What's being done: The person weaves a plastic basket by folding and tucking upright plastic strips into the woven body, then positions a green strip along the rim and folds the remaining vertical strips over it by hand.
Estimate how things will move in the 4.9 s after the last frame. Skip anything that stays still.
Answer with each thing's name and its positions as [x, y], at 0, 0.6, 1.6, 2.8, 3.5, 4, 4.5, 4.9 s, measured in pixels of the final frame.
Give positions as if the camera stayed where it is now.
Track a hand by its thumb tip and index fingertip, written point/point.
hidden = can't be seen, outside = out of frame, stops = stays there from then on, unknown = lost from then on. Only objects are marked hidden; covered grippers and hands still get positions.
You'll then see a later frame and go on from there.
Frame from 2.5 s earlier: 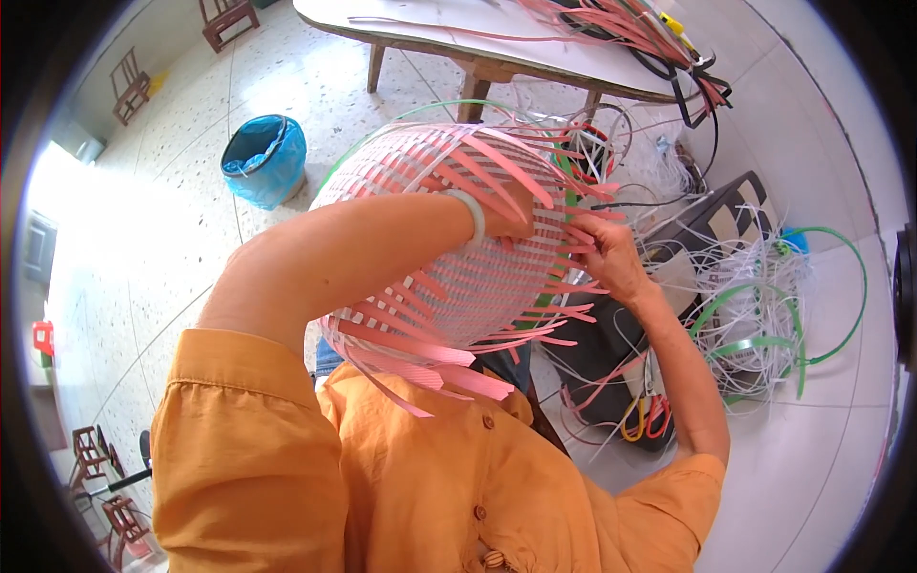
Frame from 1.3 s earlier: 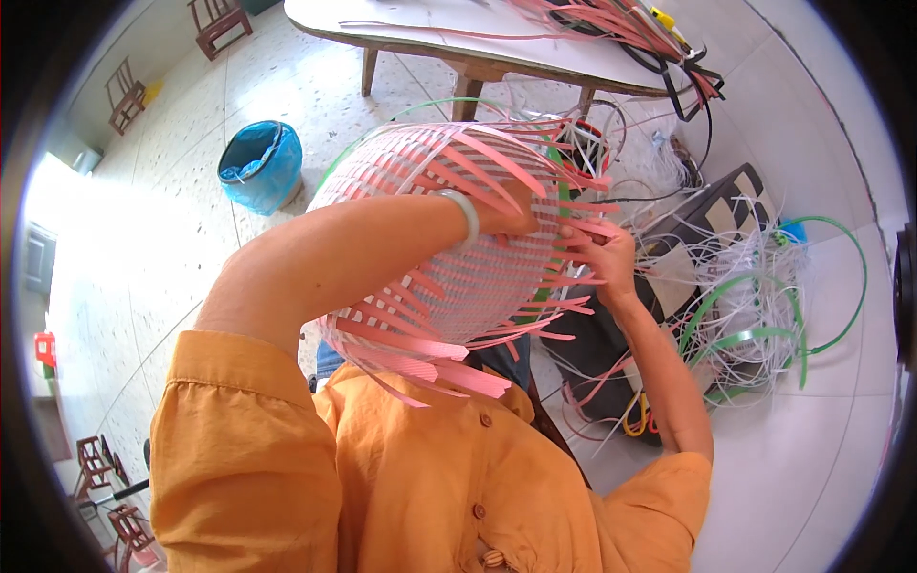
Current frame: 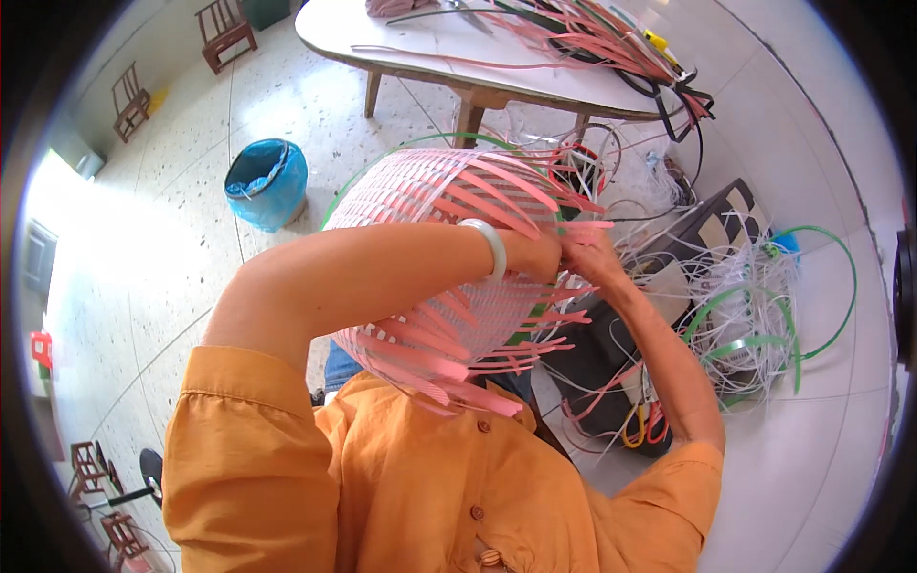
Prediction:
left hand: [552, 278]/[536, 269] [501, 332]/[488, 330] [494, 350]/[493, 337] [511, 348]/[500, 339] [528, 344]/[520, 337] [532, 353]/[514, 339] [526, 352]/[515, 339] [517, 347]/[511, 337]
right hand: [554, 243]/[555, 255] [549, 330]/[536, 321] [539, 341]/[531, 340] [537, 345]/[534, 339] [541, 346]/[534, 336] [541, 351]/[532, 337] [534, 350]/[530, 343] [530, 347]/[531, 345]

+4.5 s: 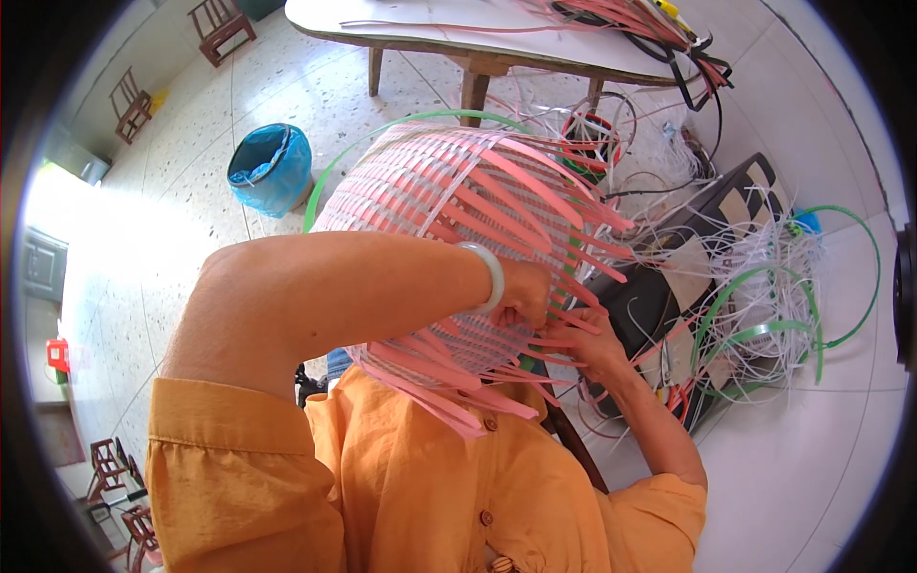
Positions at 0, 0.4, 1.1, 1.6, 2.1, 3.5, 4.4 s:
left hand: [537, 333]/[525, 319] [527, 328]/[521, 317] [531, 325]/[523, 320] [541, 336]/[542, 308] [545, 333]/[529, 319] [539, 336]/[527, 311] [515, 317]/[526, 311]

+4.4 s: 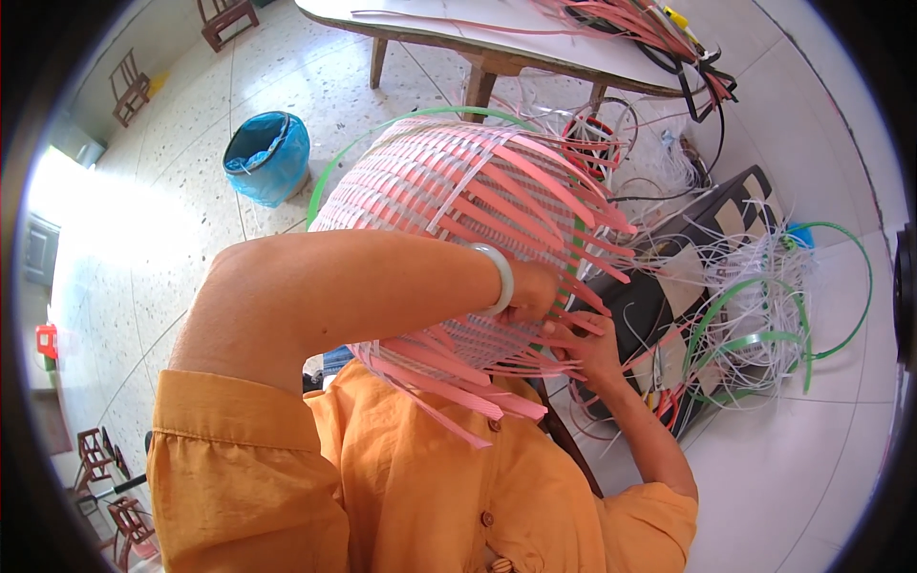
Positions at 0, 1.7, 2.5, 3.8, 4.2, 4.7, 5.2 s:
pink and white woven basket: [456, 241] [453, 242] [449, 261] [464, 197] [464, 193] stops
long green plastic strip: [451, 109] [452, 112] [470, 111] [489, 82] [485, 81] stops
left hand: [512, 317]/[524, 312] [543, 334]/[531, 316] [385, 86]/[406, 102] [390, 63]/[404, 66] [389, 65]/[401, 67] [384, 68]/[397, 69] [381, 69]/[393, 71]
right hand: [544, 328]/[551, 338] [548, 327]/[552, 330] [551, 322]/[548, 313] [543, 248]/[544, 221] [537, 253]/[536, 242] [533, 237]/[538, 242] [533, 237]/[538, 232]

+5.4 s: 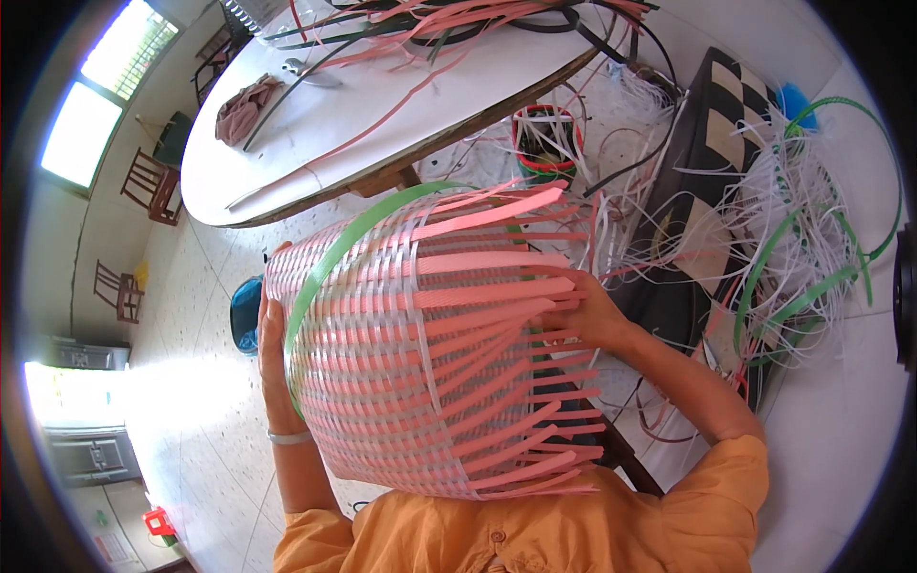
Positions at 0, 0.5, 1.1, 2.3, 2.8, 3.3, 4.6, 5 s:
pink and white woven basket: [418, 341] [422, 342] [426, 342] [428, 332] [425, 337] [421, 338] [421, 365] [450, 373]
long green plastic strip: [370, 215] [369, 215] [374, 228] [372, 207] [369, 211] [366, 210] [559, 435] [544, 457]
left hand: [266, 298]/[290, 254] [273, 296]/[293, 254] [282, 295]/[295, 249] [282, 292]/[294, 248] [283, 294]/[294, 251] [274, 296]/[294, 253] outside outside
right hand: [531, 319]/[536, 306] [526, 313]/[514, 268] [527, 316]/[523, 305] [537, 313]/[536, 307] [534, 313]/[529, 304] [526, 320]/[521, 314] [548, 399]/[567, 407] [562, 423]/[569, 436]

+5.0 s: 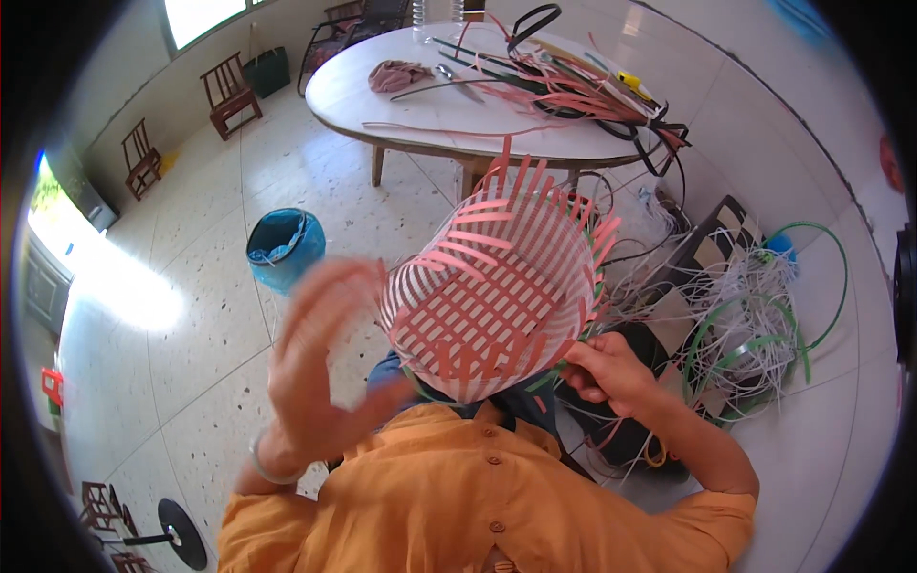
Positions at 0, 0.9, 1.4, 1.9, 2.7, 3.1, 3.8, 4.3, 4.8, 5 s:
pink and white woven basket: [494, 286] [494, 269] [451, 256] [448, 258] [441, 259] [430, 260] [445, 273] [436, 268] stops
long green plastic strip: [537, 382] [541, 354] [514, 308] [501, 302] [495, 293] [485, 275] [538, 321] [509, 316] [481, 313] [484, 316]
left hand: [404, 385]/[363, 301] [388, 253]/[385, 235] [361, 183]/[380, 180] [353, 238]/[344, 217] [448, 324]/[452, 307] [423, 317]/[422, 302] [451, 369]/[462, 362] [425, 344]/[421, 329] [403, 332]/[401, 316] [429, 347]/[426, 325]
right hand: [562, 347]/[561, 368] [610, 253]/[603, 260] [555, 274]/[547, 286] [549, 278]/[547, 252] [534, 286]/[530, 256] [509, 302]/[506, 283] [562, 283]/[553, 295] [565, 260]/[555, 265] [540, 299]/[545, 277] [529, 302]/[530, 274]

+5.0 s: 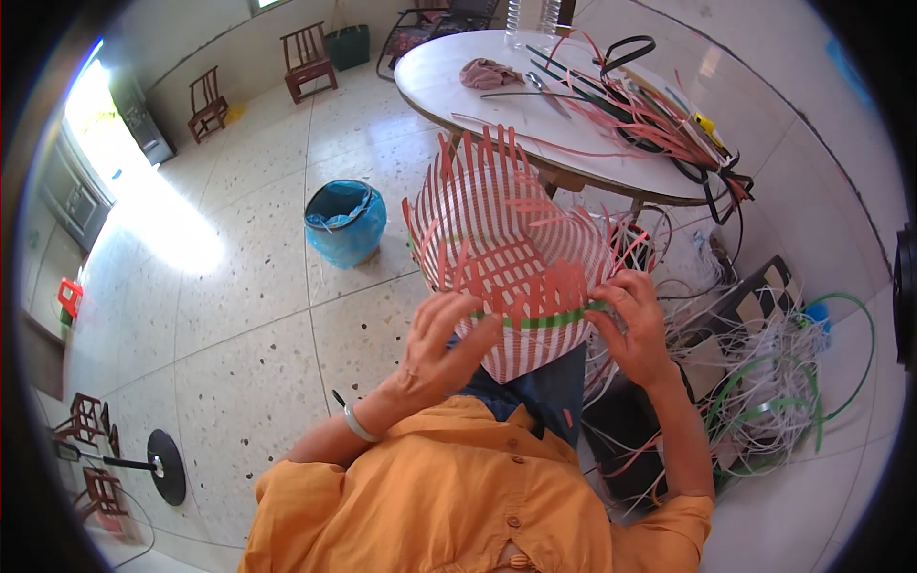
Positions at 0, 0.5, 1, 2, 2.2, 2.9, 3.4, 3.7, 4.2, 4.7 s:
pink and white woven basket: [507, 264] [500, 258] [496, 257] [491, 254] [489, 248] [492, 247] [492, 253] [492, 251] [497, 248] [500, 252]
long green plastic strip: [547, 321] [541, 309] [547, 312] [605, 81] [647, 119] [584, 87] [582, 49] [631, 177] [653, 122] [640, 132]
left hand: [487, 338]/[493, 316] [498, 330]/[497, 298] [494, 331]/[508, 303] [505, 344]/[509, 321] [504, 346]/[506, 323] [509, 345]/[510, 318] [510, 344]/[511, 317] [504, 342]/[508, 315] [502, 339]/[513, 318] [495, 334]/[506, 310]
right hand: [591, 317]/[598, 290] [578, 325]/[586, 302] [575, 323]/[584, 303] [585, 330]/[541, 276] [574, 327]/[542, 295] [578, 322]/[558, 274] [578, 320]/[587, 318] [561, 354]/[574, 333] [605, 334]/[610, 319] [607, 311]/[611, 311]

